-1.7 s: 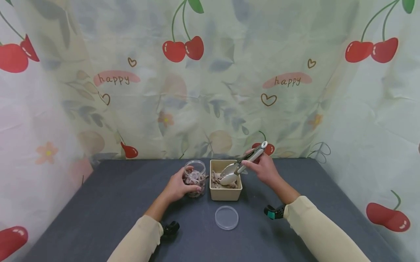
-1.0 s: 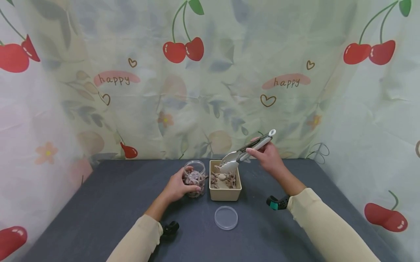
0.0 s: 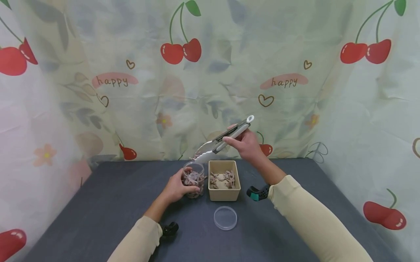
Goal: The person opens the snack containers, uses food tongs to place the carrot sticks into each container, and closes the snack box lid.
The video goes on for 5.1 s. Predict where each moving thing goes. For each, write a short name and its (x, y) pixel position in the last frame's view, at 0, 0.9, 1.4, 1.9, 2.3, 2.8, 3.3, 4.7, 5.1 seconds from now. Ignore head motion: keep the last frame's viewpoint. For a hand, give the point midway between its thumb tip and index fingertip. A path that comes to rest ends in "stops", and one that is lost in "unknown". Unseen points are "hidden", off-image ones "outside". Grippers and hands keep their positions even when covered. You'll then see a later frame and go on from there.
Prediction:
metal food tongs: (223, 140) (212, 149) (218, 144) (229, 142) (237, 144) (242, 151) (242, 157) stops
bunch of pinkish snack sticks: (196, 158) (187, 171) hidden hidden hidden hidden hidden hidden hidden
right hand: (225, 135) (214, 142) (220, 137) (232, 135) (239, 137) (242, 143) (239, 149) stops

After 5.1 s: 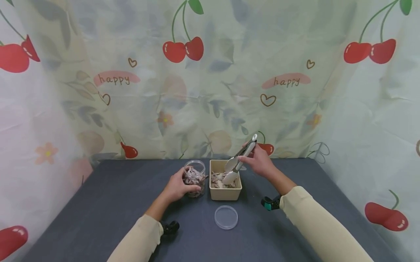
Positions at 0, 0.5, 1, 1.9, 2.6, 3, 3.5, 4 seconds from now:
metal food tongs: (241, 158) (241, 162) (242, 164) (244, 167) (242, 166) stops
right hand: (240, 151) (241, 156) (243, 157) (243, 163) stops

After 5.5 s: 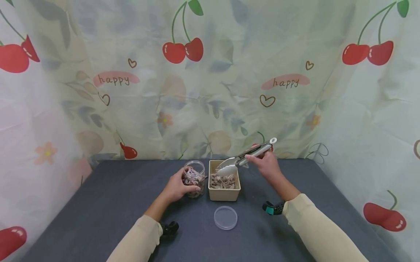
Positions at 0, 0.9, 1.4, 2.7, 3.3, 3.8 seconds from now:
metal food tongs: (245, 156) (239, 141) (227, 142) (232, 142) (240, 144) (245, 152)
bunch of pinkish snack sticks: (217, 172) (206, 157) (195, 160) hidden hidden hidden
right hand: (247, 152) (240, 136) (228, 137) (233, 137) (243, 139) (246, 148)

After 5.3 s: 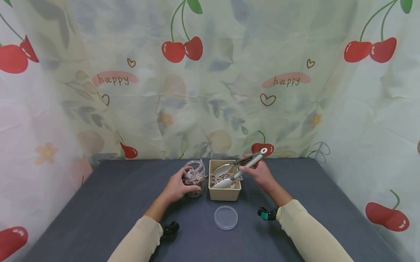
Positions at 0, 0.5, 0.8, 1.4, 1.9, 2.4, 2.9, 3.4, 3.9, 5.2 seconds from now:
metal food tongs: (240, 166) (241, 165) (241, 164) (240, 163) (242, 162) (243, 166) (243, 165) (244, 164) (248, 156) (228, 145)
bunch of pinkish snack sticks: hidden hidden hidden hidden hidden hidden (216, 178) (216, 176) (218, 167) (194, 159)
right hand: (241, 161) (241, 160) (241, 160) (240, 159) (242, 157) (243, 162) (243, 162) (245, 160) (248, 152) (230, 141)

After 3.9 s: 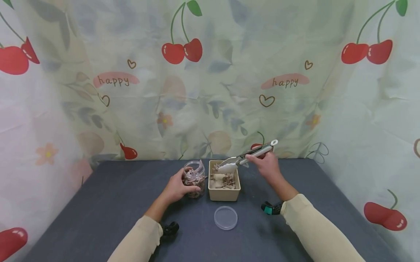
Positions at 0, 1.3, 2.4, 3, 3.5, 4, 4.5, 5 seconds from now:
metal food tongs: (247, 156) (228, 145) (219, 151) (215, 150) (217, 148) (229, 143) (239, 145) (245, 154)
bunch of pinkish snack sticks: (217, 167) (194, 159) (189, 168) (189, 170) (190, 174) hidden hidden hidden
right hand: (247, 152) (230, 141) (221, 147) (217, 147) (221, 142) (230, 138) (240, 140) (244, 148)

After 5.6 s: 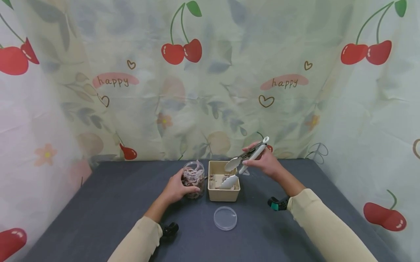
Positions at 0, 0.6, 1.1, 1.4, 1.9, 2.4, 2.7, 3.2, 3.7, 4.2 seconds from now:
metal food tongs: (245, 160) (243, 158) (239, 160) (238, 160) (240, 160) (242, 161) (242, 158) (244, 151) (241, 141) (230, 138)
bunch of pinkish snack sticks: (228, 180) (228, 180) (228, 180) (228, 180) (225, 180) (223, 178) (221, 175) (219, 167) (214, 157) (200, 154)
right hand: (244, 155) (239, 156) (235, 157) (235, 155) (238, 156) (240, 156) (241, 153) (242, 146) (239, 137) (230, 133)

